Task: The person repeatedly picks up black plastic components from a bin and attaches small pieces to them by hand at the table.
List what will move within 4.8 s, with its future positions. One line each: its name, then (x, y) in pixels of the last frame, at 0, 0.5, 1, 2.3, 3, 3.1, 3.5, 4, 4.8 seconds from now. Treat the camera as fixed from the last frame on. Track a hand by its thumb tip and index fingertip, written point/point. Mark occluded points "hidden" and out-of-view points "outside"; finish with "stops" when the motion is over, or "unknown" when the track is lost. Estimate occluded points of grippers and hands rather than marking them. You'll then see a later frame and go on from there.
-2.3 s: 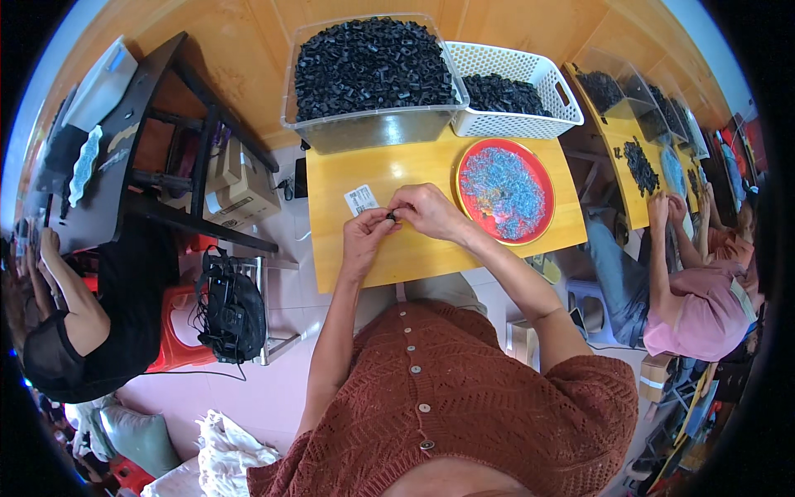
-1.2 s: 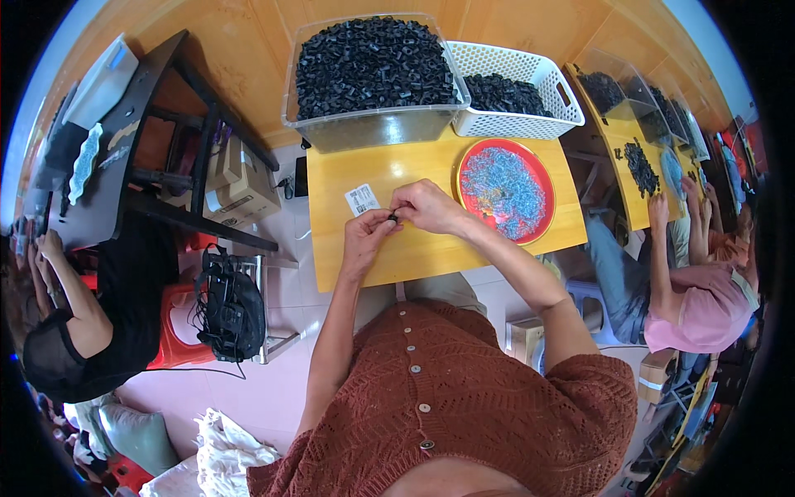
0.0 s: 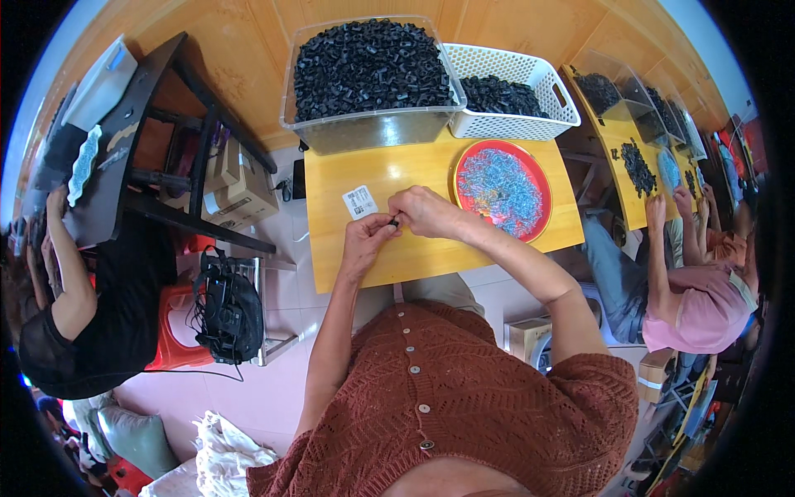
right hand: (404, 216)/(400, 215) (397, 231)/(400, 217) (406, 217)/(403, 215) (407, 207)/(406, 203) (406, 215)/(400, 210) (405, 217)/(400, 212) (406, 219)/(402, 215) (407, 221)/(404, 219) (403, 213)/(398, 208)

